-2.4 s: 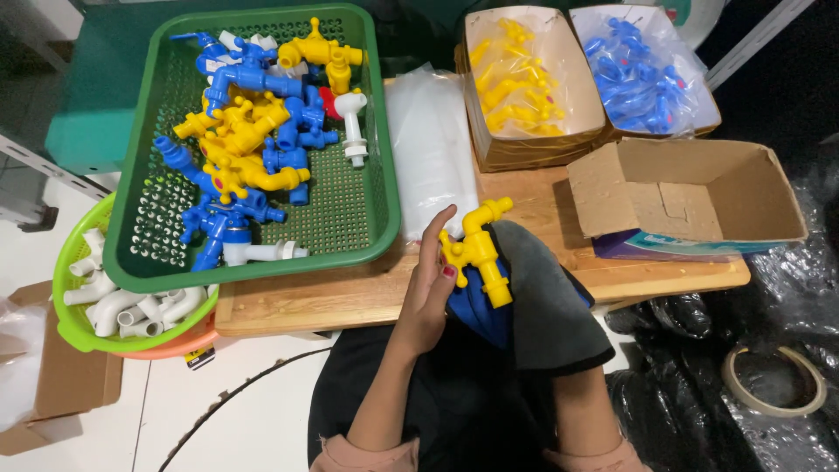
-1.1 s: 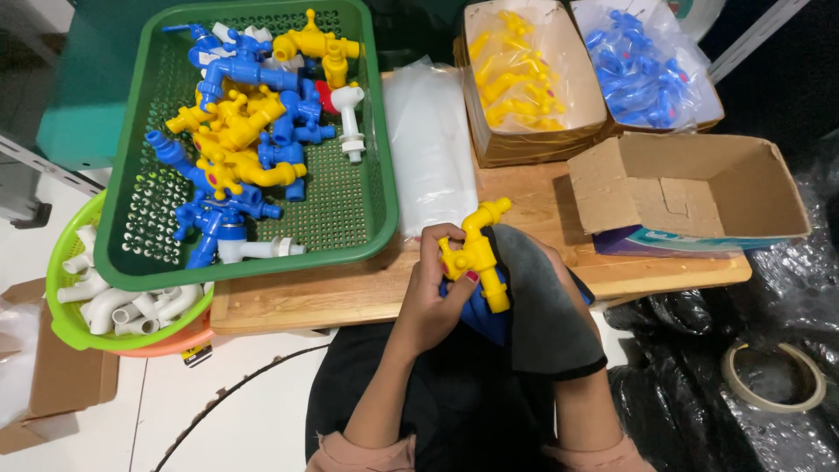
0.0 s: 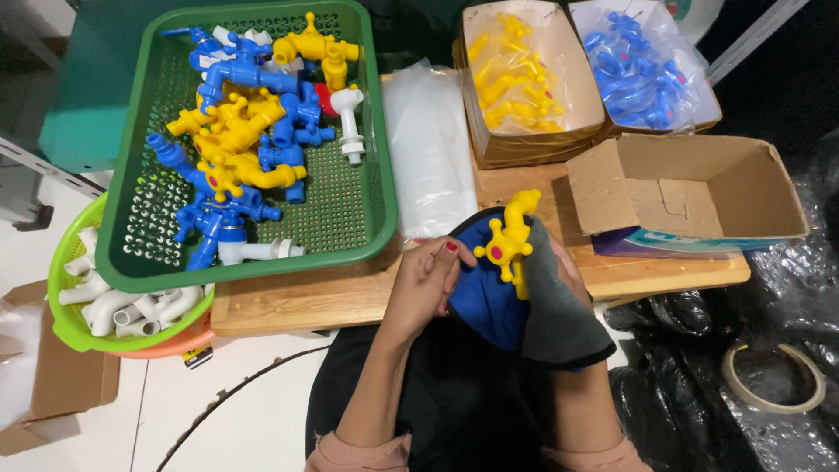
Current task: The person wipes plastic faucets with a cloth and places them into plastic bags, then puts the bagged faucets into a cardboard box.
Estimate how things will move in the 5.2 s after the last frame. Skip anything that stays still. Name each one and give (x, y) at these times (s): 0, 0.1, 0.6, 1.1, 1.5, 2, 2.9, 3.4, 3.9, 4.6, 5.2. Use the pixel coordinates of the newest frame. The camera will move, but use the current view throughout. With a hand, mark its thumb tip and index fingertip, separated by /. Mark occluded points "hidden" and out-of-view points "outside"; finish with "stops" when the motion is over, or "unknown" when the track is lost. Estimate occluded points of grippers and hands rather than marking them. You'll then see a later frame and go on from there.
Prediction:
yellow plastic faucet: (514, 241) (513, 242) (504, 242) (502, 247) (504, 248) (505, 244) (507, 246) (509, 245) (511, 250) (510, 254) (508, 257)
grey and blue cloth: (532, 296) (531, 297) (526, 305) (527, 303) (527, 305) (527, 300) (525, 304) (522, 305) (523, 313) stops
left hand: (451, 243)/(474, 260) (449, 239)/(468, 273) (492, 280)/(481, 223) (501, 290)/(490, 230) (501, 284)/(490, 227) (501, 279)/(491, 224) (498, 276)/(490, 222) (496, 275)/(492, 221) (495, 277)/(493, 220) (490, 274)/(487, 219) (487, 270)/(483, 219)
right hand: (551, 250)/(541, 227) (549, 252)/(539, 230) (515, 270)/(509, 220) (518, 253)/(500, 241) (517, 250)/(496, 249) (518, 256)/(506, 228) (524, 254)/(503, 241) (527, 244)/(511, 238) (518, 265)/(508, 237) (532, 269)/(513, 249) (527, 262)/(503, 258)

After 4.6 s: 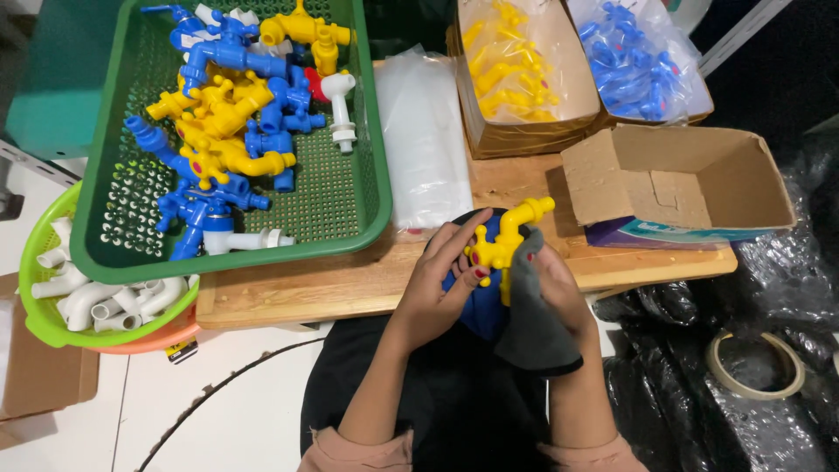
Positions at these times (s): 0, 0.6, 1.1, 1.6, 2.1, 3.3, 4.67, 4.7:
grey and blue cloth: (520, 304) (519, 304) (522, 302) (511, 303) (512, 309) (506, 310) stops
left hand: (486, 264)/(483, 208) (483, 261)/(478, 209) (479, 258)/(478, 208) (478, 256)/(482, 212) (478, 256)/(479, 214) (456, 251)/(480, 210) (464, 247)/(479, 220) (463, 246)/(478, 219)
right hand: (526, 260)/(507, 240) (521, 253)/(497, 249) (515, 248)/(501, 245) (509, 245)/(500, 253) (514, 261)/(506, 233) (507, 250)/(501, 257) (501, 262)/(500, 267) (500, 266)/(499, 266)

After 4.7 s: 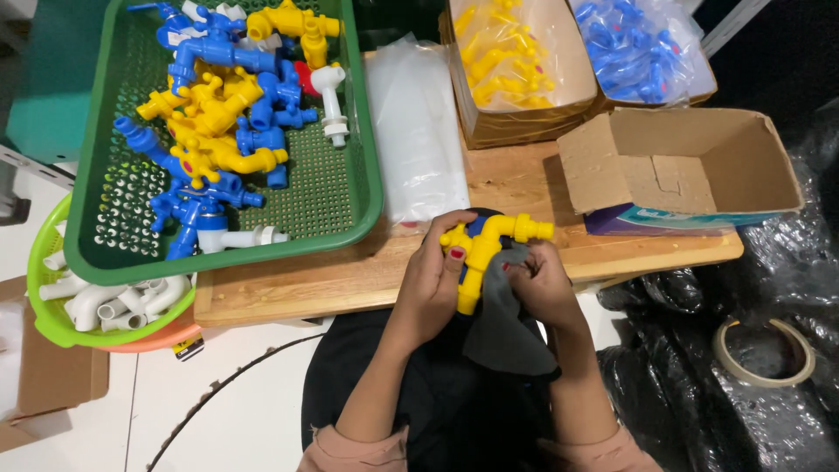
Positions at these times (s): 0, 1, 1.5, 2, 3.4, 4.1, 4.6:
yellow plastic faucet: (485, 246) (481, 252) (479, 250) (481, 246) (439, 235) (473, 251) (483, 235)
grey and blue cloth: (501, 308) (496, 319) (505, 307) (504, 303) (521, 276) (503, 288) (496, 297)
left hand: (455, 241)/(470, 213) (451, 243)/(473, 219) (453, 243)/(452, 204) (459, 236)/(461, 227) (450, 268)/(440, 208) (467, 272)/(476, 240) (470, 272)/(472, 247)
right hand: (497, 259)/(495, 259) (491, 270)/(494, 246) (499, 267)/(502, 241) (499, 253)/(499, 225) (503, 252)/(495, 225) (482, 263)/(488, 205) (480, 249)/(478, 232)

